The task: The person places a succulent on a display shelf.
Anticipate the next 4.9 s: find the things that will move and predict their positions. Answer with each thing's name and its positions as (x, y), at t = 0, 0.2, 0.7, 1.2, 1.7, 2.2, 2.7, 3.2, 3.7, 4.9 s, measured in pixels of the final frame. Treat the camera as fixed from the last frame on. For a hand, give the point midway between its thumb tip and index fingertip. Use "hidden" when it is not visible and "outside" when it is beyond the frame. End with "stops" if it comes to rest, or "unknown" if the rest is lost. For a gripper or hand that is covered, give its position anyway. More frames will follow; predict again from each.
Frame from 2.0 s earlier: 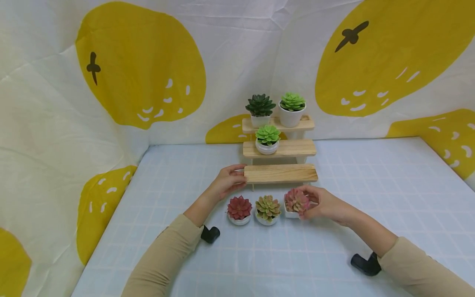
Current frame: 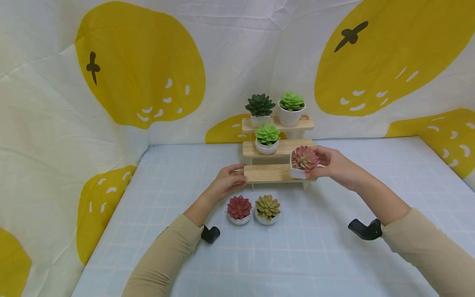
pink succulent in square white pot: (303, 162) (303, 155) (300, 143) (296, 138) stops
right hand: (304, 163) (304, 156) (301, 145) (298, 140) (299, 137) (301, 137) (310, 141) (314, 154) (304, 172) (269, 212)

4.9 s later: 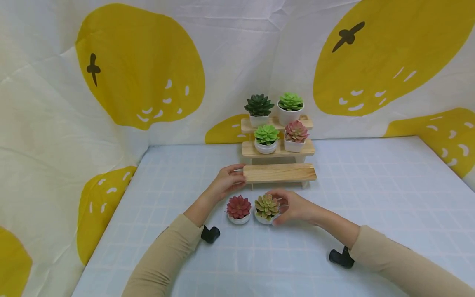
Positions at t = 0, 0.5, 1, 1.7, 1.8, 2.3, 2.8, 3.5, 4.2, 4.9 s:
yellow-green succulent in round white pot: (266, 209) (266, 208) (267, 204) (264, 193) (263, 190) (268, 174) (269, 167) stops
right hand: (269, 211) (265, 213) (265, 206) (263, 195) (263, 192) (268, 176) (270, 168) (283, 170) (275, 191) (254, 203)

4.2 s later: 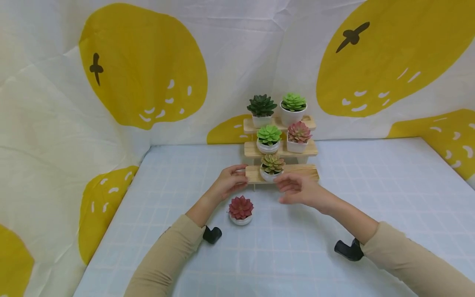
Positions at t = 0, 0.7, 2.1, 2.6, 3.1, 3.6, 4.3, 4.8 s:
dark red succulent in round white pot: (240, 210) (240, 210) (240, 211) (241, 211) (248, 211) (264, 209) (293, 195) (302, 178)
right hand: (277, 192) (256, 204) (241, 214) (242, 214) (248, 215) (264, 210) (293, 196) (301, 177)

